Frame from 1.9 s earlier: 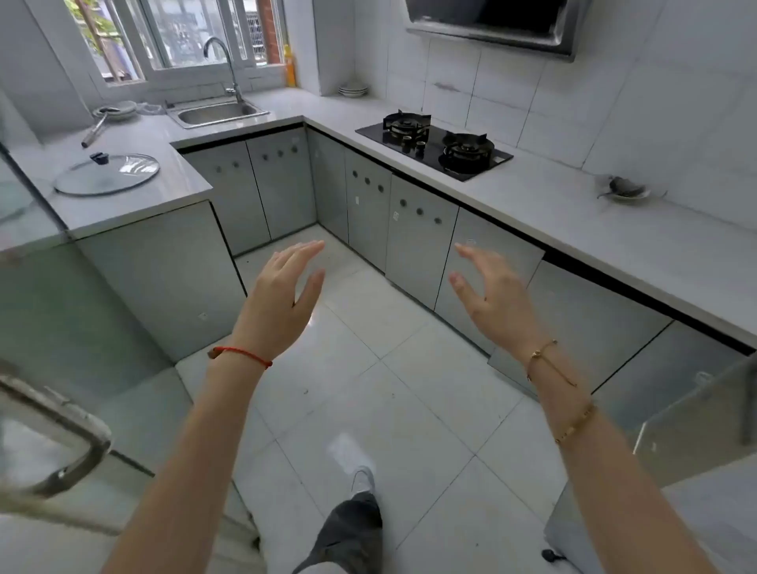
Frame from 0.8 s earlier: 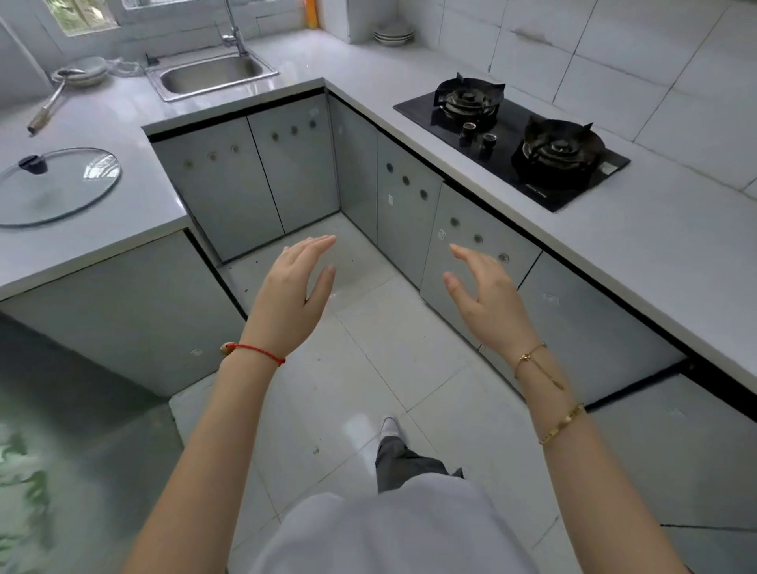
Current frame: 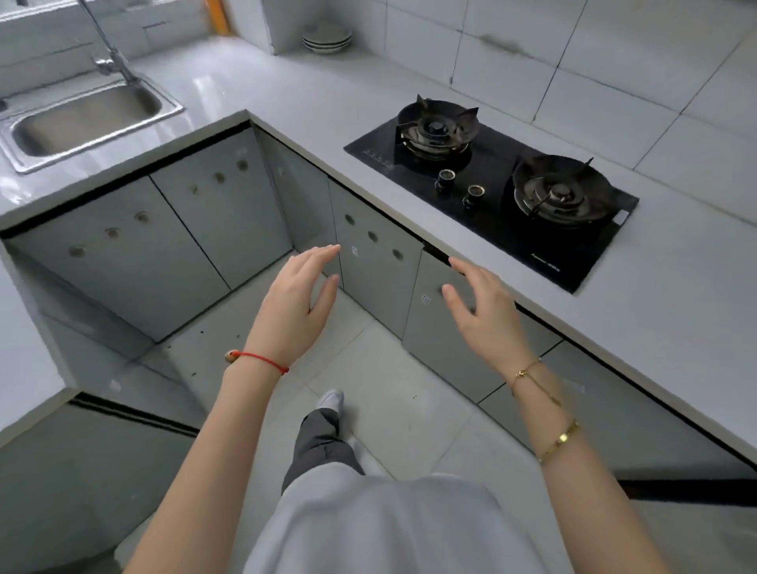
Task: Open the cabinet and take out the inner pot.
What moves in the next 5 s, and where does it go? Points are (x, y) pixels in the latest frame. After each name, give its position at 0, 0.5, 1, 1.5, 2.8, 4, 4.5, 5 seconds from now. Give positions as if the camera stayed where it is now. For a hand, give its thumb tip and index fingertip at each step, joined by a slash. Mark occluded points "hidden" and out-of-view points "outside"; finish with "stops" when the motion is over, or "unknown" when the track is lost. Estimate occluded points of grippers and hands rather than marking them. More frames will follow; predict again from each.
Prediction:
gray cabinet door with vents: (464, 329) (464, 329) (464, 329) (464, 329) (464, 329) (466, 352) (481, 381) (509, 416)
left hand: (332, 278)/(336, 252) (330, 179)/(344, 165) (343, 187)/(361, 176) (363, 235)/(378, 226) (412, 282)/(417, 264) (391, 333)/(394, 328) (390, 388)/(392, 375) (411, 437)/(417, 425)
right hand: (447, 286)/(449, 259) (407, 216)/(423, 203) (410, 219)/(428, 210) (412, 264)/(421, 259) (435, 263)/(436, 257) (412, 310)/(408, 319) (421, 362)/(401, 372) (450, 413)/(449, 416)

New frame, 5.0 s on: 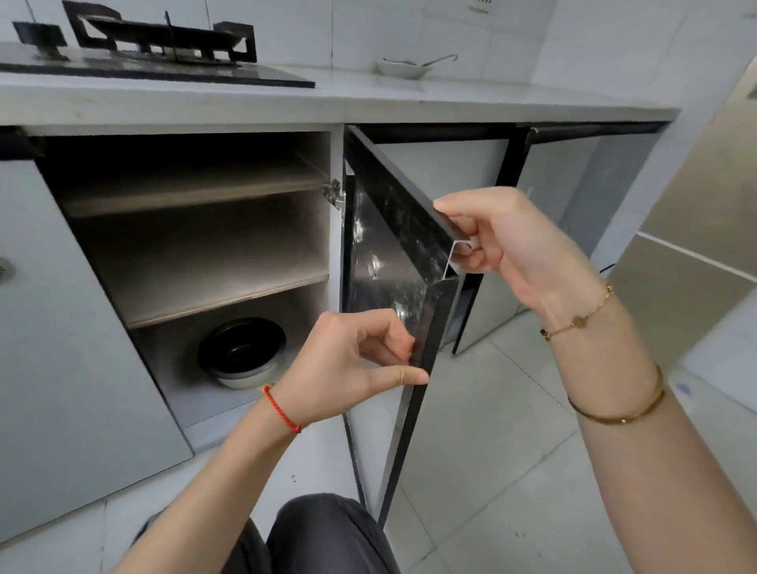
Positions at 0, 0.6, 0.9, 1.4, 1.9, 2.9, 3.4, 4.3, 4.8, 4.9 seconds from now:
gray cabinet door with vents: (388, 322) (414, 310) (416, 306) (416, 307) (417, 298) stops
black and silver inner pot: (242, 352) (242, 352) (242, 352) (242, 352) (242, 352) (242, 352) (242, 352) (244, 354) (257, 357) (259, 352)
left hand: (426, 372)/(401, 354) (521, 343)/(501, 330) (527, 335)/(518, 323) (530, 332)/(532, 306) (390, 302)/(394, 285) (207, 356)/(213, 353) (217, 374)/(220, 384) (227, 381)/(226, 390) (235, 393)/(234, 395) (231, 394)/(226, 392)
right hand: (433, 208)/(433, 224) (521, 188)/(527, 222) (535, 200)/(532, 205) (541, 200)/(552, 185) (393, 209)/(400, 187) (290, 321)/(287, 327) (277, 339)/(282, 346) (275, 367)/(282, 365) (292, 378)/(295, 374) (298, 378)/(302, 374)

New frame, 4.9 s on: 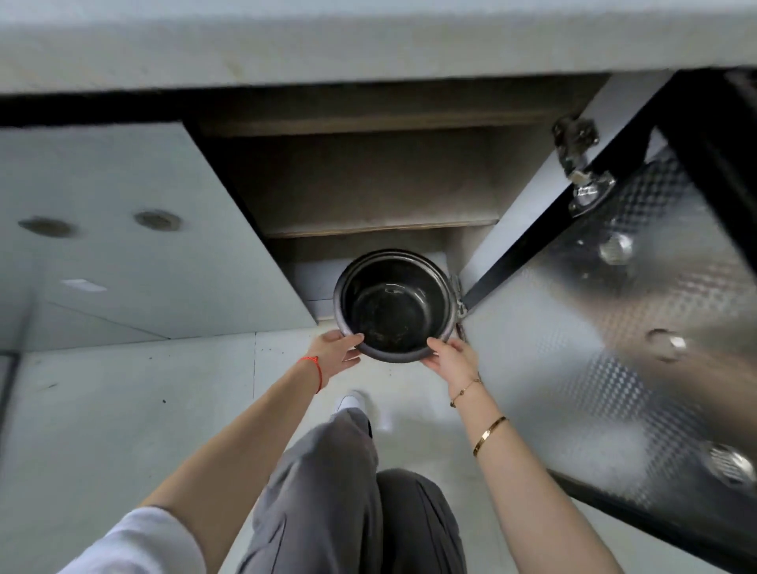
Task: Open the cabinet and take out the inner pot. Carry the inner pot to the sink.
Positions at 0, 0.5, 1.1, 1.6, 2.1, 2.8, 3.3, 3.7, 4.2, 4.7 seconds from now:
black and silver inner pot: (395, 305) (425, 353) hidden hidden hidden hidden hidden hidden hidden hidden
left hand: (361, 342)/(357, 343) (345, 442)/(334, 463) unknown
right hand: (426, 344)/(432, 346) (502, 444)/(509, 455) unknown

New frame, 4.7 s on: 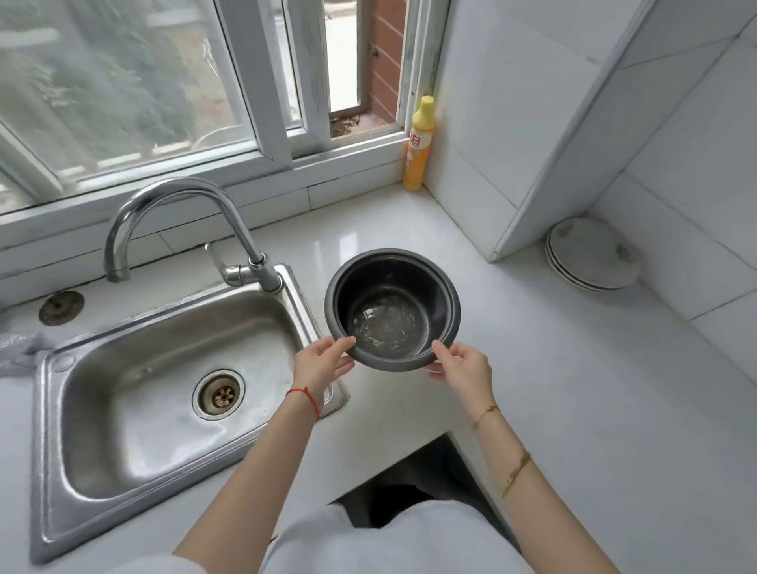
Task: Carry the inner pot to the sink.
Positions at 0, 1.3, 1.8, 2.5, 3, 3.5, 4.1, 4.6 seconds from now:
black and silver inner pot: (393, 309) (409, 295) (409, 295) (409, 295) (408, 294) (409, 294) (363, 315) (259, 367)
left hand: (352, 339)/(351, 343) (362, 324)/(350, 329) (337, 367)/(326, 356) (351, 325)/(335, 312) (370, 309)/(351, 312) (368, 315)/(362, 322) (317, 350)/(313, 358) (212, 416)/(209, 428)
right hand: (434, 343)/(437, 363) (457, 322)/(457, 326) (459, 350)/(462, 341) (469, 325)/(473, 319) (458, 305)/(460, 306) (457, 305)/(460, 309) (420, 319)/(423, 325) (324, 353)/(331, 359)

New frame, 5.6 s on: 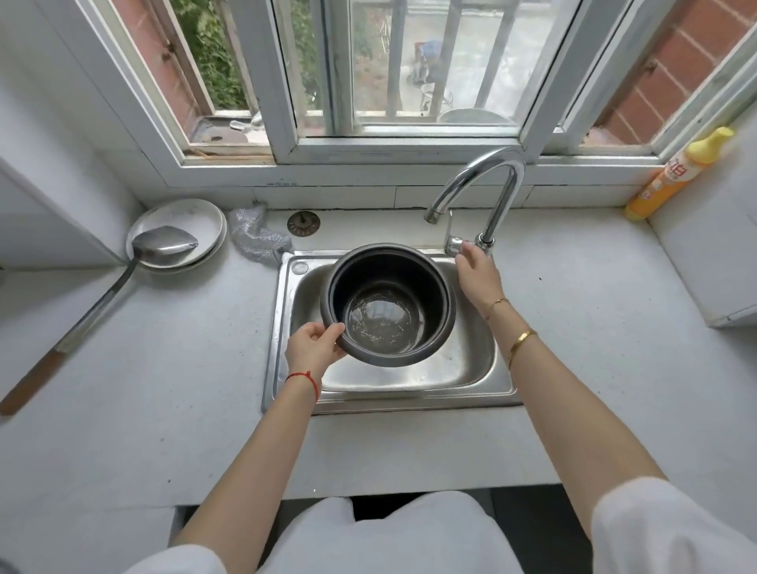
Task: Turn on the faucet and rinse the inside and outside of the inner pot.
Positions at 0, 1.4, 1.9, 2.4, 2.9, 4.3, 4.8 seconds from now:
black and silver inner pot: (388, 304) (398, 307) (401, 313) (401, 307) (406, 317) (392, 314) (400, 316)
left hand: (341, 326)/(337, 333) (355, 331)/(350, 339) (356, 330)/(353, 338) (353, 331)/(349, 337) (356, 334)/(353, 340) (347, 325)/(340, 334) (357, 341)/(356, 344)
right hand: (459, 257)/(460, 244) (445, 250)/(446, 247) (450, 315)/(453, 329) (451, 317)/(459, 334) (457, 316)/(459, 330) (440, 329)/(440, 340) (448, 312)/(460, 326)

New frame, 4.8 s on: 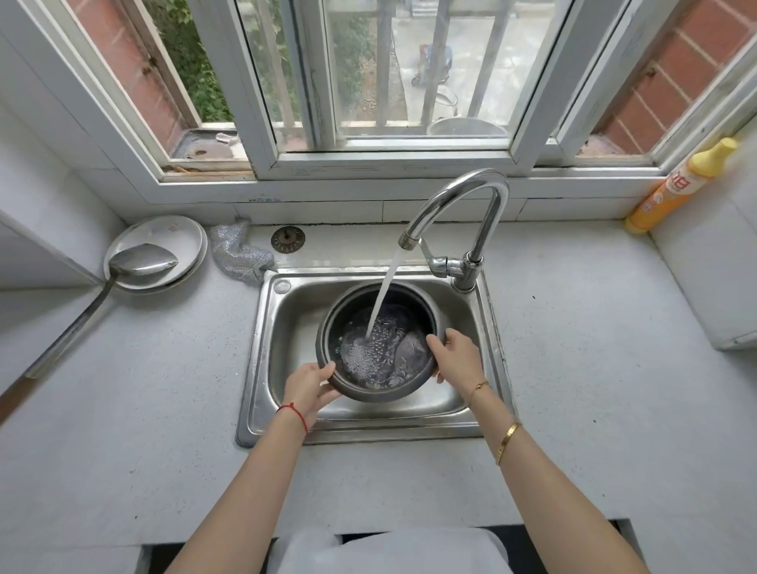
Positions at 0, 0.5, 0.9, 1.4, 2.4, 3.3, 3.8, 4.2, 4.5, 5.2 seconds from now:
black and silver inner pot: (380, 342) (343, 335) (323, 325) (328, 329) (376, 344) (392, 331) (370, 338) (383, 337) (391, 328) (375, 327)
left hand: (336, 368)/(334, 371) (303, 346)/(293, 353) (298, 342)/(288, 321) (298, 356)/(299, 332) (337, 373)/(342, 367) (356, 352)/(356, 352) (336, 369)/(333, 364) (352, 363)/(351, 364) (357, 348)/(360, 350) (343, 353)/(343, 352)
right hand: (431, 337)/(443, 353) (422, 358)/(418, 360) (427, 362)/(423, 365) (421, 354)/(418, 358) (426, 381)/(429, 380) (441, 375)/(443, 369) (424, 380)/(425, 374) (440, 383)/(441, 376) (439, 379)/(440, 372) (432, 369)/(431, 359)

